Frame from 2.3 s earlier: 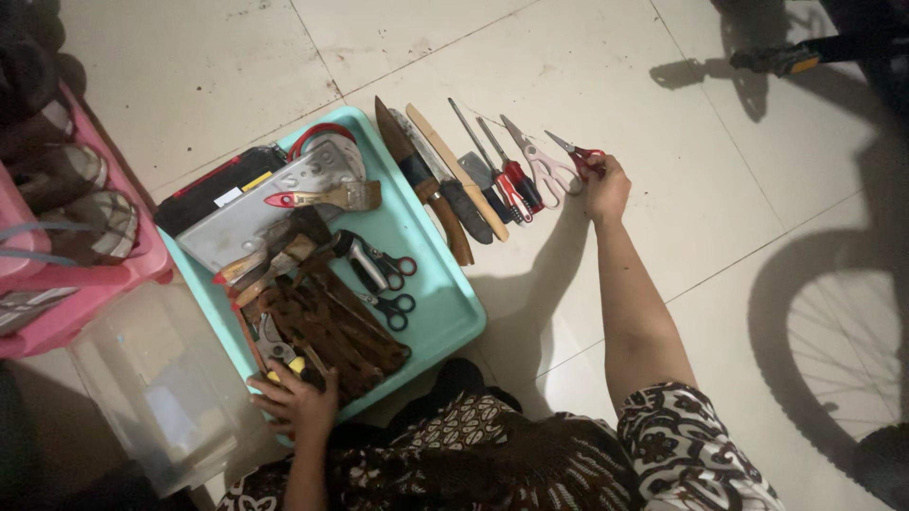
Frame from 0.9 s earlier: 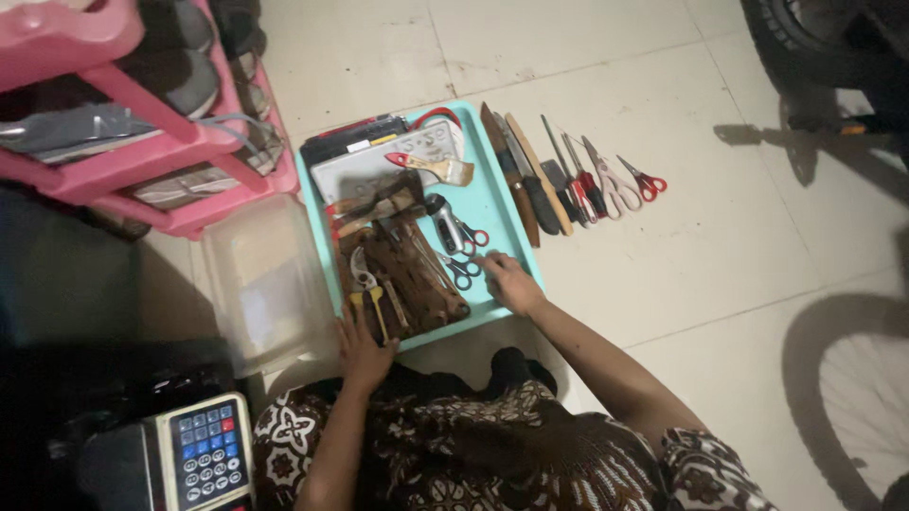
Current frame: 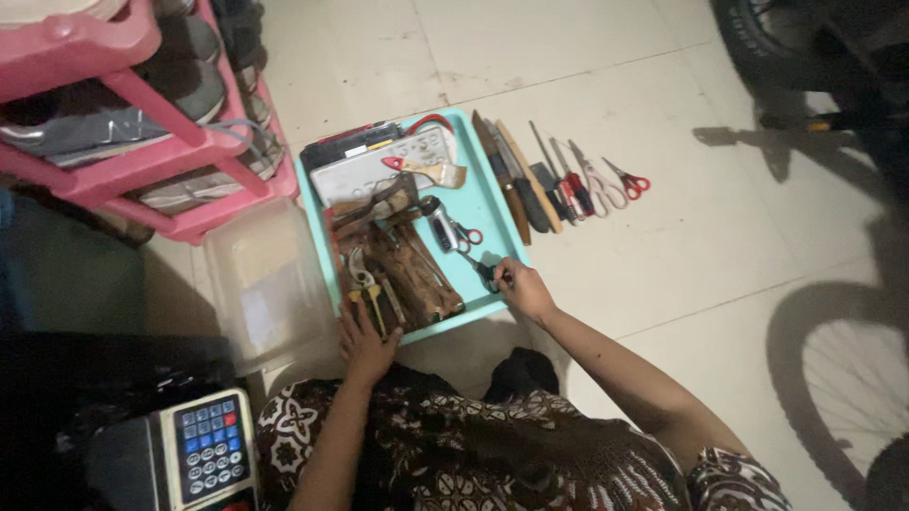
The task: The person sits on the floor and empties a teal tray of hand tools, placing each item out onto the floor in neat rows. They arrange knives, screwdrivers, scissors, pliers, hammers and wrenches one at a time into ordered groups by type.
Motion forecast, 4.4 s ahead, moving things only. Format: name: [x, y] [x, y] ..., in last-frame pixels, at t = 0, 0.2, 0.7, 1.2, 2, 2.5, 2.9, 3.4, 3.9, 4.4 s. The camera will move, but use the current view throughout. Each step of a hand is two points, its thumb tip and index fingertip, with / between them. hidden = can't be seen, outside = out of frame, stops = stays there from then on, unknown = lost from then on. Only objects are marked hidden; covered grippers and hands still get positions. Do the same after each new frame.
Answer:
small red-handled scissors: [628, 180] [628, 180] [628, 180] [628, 180] [628, 180] [628, 180] [649, 183] stops
small dark blue-handled scissors: [486, 271] [506, 267] [585, 168] [644, 163] [663, 186] [672, 182] [682, 175] [682, 175] [681, 168] [673, 162]
left hand: [401, 333]/[358, 301] [412, 325]/[368, 289] [448, 326]/[426, 279] [481, 327]/[491, 285] [490, 300]/[519, 276] [496, 314]/[519, 275] [495, 320]/[520, 275] [494, 316]/[521, 275] [495, 316]/[522, 274] [488, 329]/[517, 279]
right hand: [501, 282]/[501, 277] [518, 275]/[520, 269] [594, 168]/[596, 156] [663, 161]/[670, 155] [685, 195]/[686, 192] [672, 195]/[698, 186] [655, 200]/[672, 186] [645, 196]/[664, 184] [671, 191]/[679, 176] [660, 190]/[662, 178]

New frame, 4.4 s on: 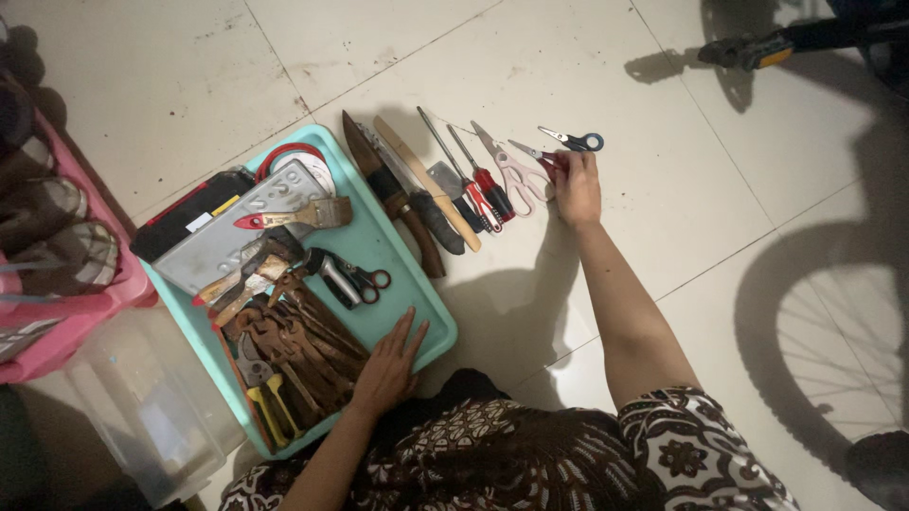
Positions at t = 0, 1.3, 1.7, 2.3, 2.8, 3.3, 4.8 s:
small black-and-red-handled scissors: [365, 281] [365, 281] [382, 261] [400, 274] [409, 234] [535, 175] [609, 114]
left hand: [412, 378]/[426, 320] [404, 368]/[399, 325] [398, 369]/[395, 332] [379, 371]/[396, 335] [393, 366]/[407, 332] [401, 352]/[426, 325] [409, 349]/[436, 314]
right hand: [561, 169]/[560, 155] [406, 248]/[395, 245] [407, 282]/[383, 269] [418, 292]/[403, 288] [435, 225]/[439, 219] [555, 171]/[560, 168] [587, 149]/[595, 134]

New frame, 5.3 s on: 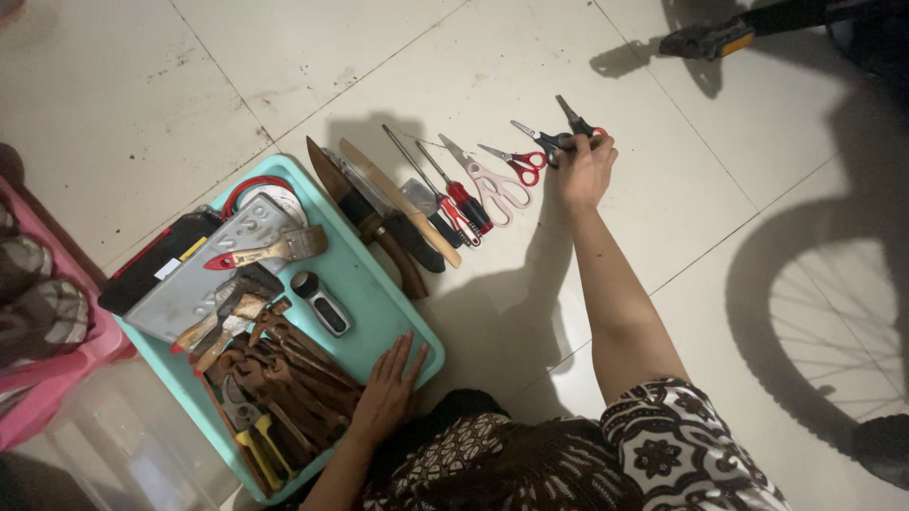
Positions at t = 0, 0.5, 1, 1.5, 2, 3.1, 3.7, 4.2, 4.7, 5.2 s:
small dark blue-handled scissors: [547, 142] [526, 136] stops
small black-and-red-handled scissors: [579, 125] [582, 121] [576, 118] [575, 117] [538, 120] stops
left hand: [403, 382]/[423, 343] [402, 383]/[424, 343] [406, 382]/[426, 344] [404, 382]/[425, 344] [404, 379]/[420, 346] [348, 423]/[277, 402] [350, 418]/[276, 404] stops
right hand: [557, 155]/[566, 144] [585, 146]/[583, 137] [589, 145]/[583, 136] [584, 147]/[581, 136] [462, 235]/[453, 225] [415, 369]/[403, 341] [415, 360]/[414, 335] [394, 348]/[396, 333] [379, 345]/[380, 334] [374, 339]/[378, 333]

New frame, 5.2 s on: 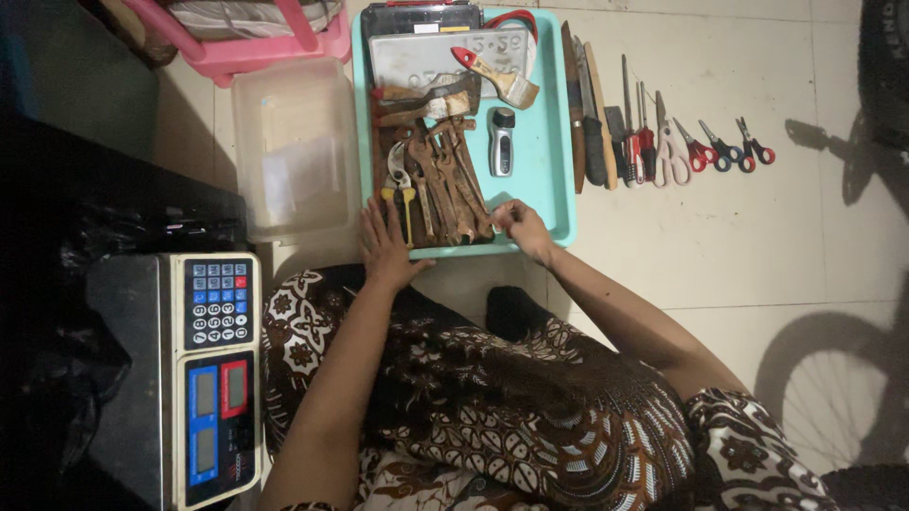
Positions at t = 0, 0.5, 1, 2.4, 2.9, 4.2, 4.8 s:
rusty open-ended wrench: [473, 182] [469, 186] [476, 191] [582, 239] stops
left hand: [434, 264]/[387, 201] [435, 267]/[388, 202] [443, 265]/[410, 197] [451, 247]/[491, 229] [457, 248]/[490, 231] [456, 258]/[424, 190] [456, 259]/[427, 197]
right hand: [496, 215]/[497, 214] [480, 220]/[497, 217] [495, 221]/[500, 225] [592, 272]/[587, 277] [598, 262]/[600, 265] [499, 242]/[495, 235] [478, 249]/[467, 234]

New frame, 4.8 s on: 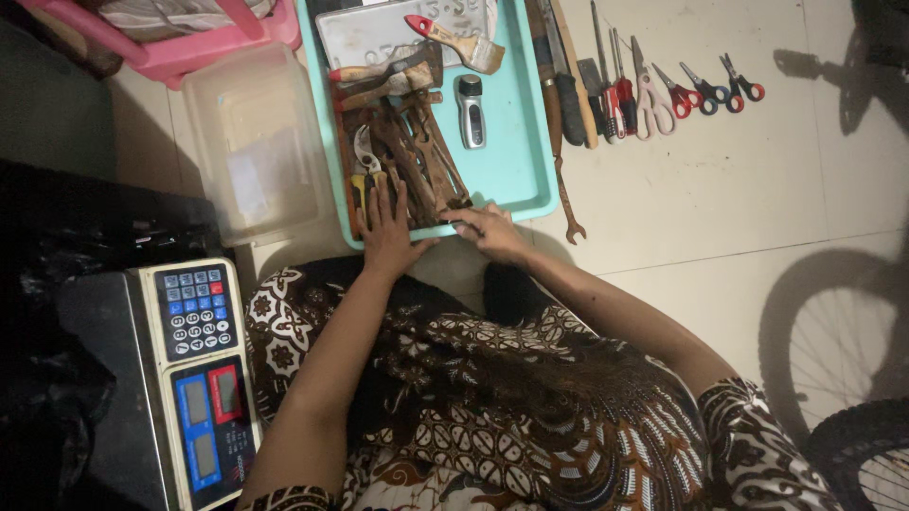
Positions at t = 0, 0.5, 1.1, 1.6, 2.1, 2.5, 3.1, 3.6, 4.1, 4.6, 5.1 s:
rusty open-ended wrench: [443, 176] [446, 176] [466, 177] [570, 178] [591, 197] [591, 194] [592, 194] [592, 194] [586, 196] [580, 195] [575, 199]
right hand: [457, 231]/[445, 217] [462, 215]/[467, 205] [493, 194]/[490, 197] [599, 207]/[591, 206] [615, 231]/[609, 230] [596, 228]/[612, 217] [573, 226]/[592, 225] [573, 220]/[591, 218] [587, 225]/[599, 218] [583, 223]/[594, 216] [538, 203]/[540, 194]

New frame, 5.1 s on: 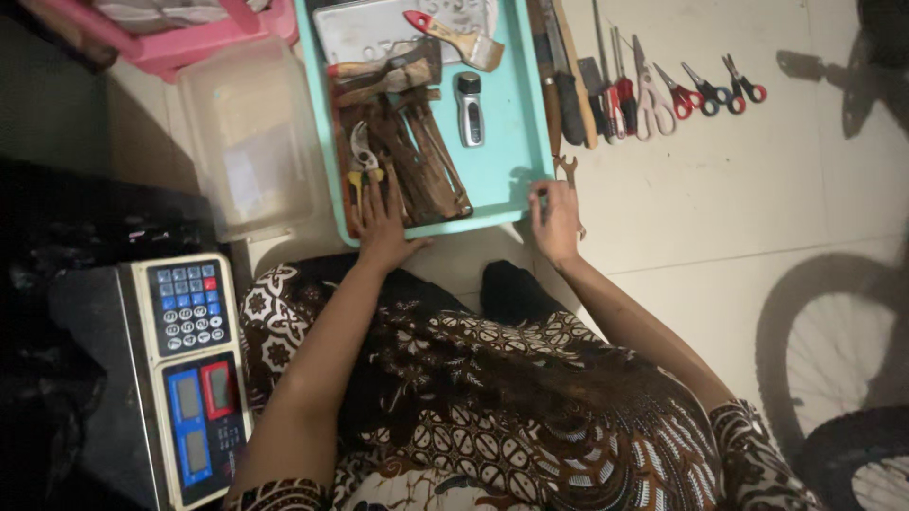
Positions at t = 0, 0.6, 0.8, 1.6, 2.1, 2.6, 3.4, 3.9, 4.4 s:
rusty open-ended wrench: hidden [435, 171] [435, 171] [437, 173] [454, 175] [585, 169] [597, 195] stops
left hand: [431, 244]/[388, 173] [425, 247]/[387, 179] [425, 247]/[387, 180] [426, 248]/[386, 180] [429, 246]/[395, 182] [434, 242]/[439, 191] [430, 236]/[472, 219] [431, 233]/[473, 219] [446, 231]/[478, 212]
right hand: [534, 199]/[536, 191] [440, 237]/[431, 217] [436, 239]/[423, 217] [458, 205]/[455, 194] [484, 199]/[479, 192] [594, 203]/[590, 194] [609, 223]/[610, 219] [605, 223]/[607, 220] [601, 220]/[596, 209]

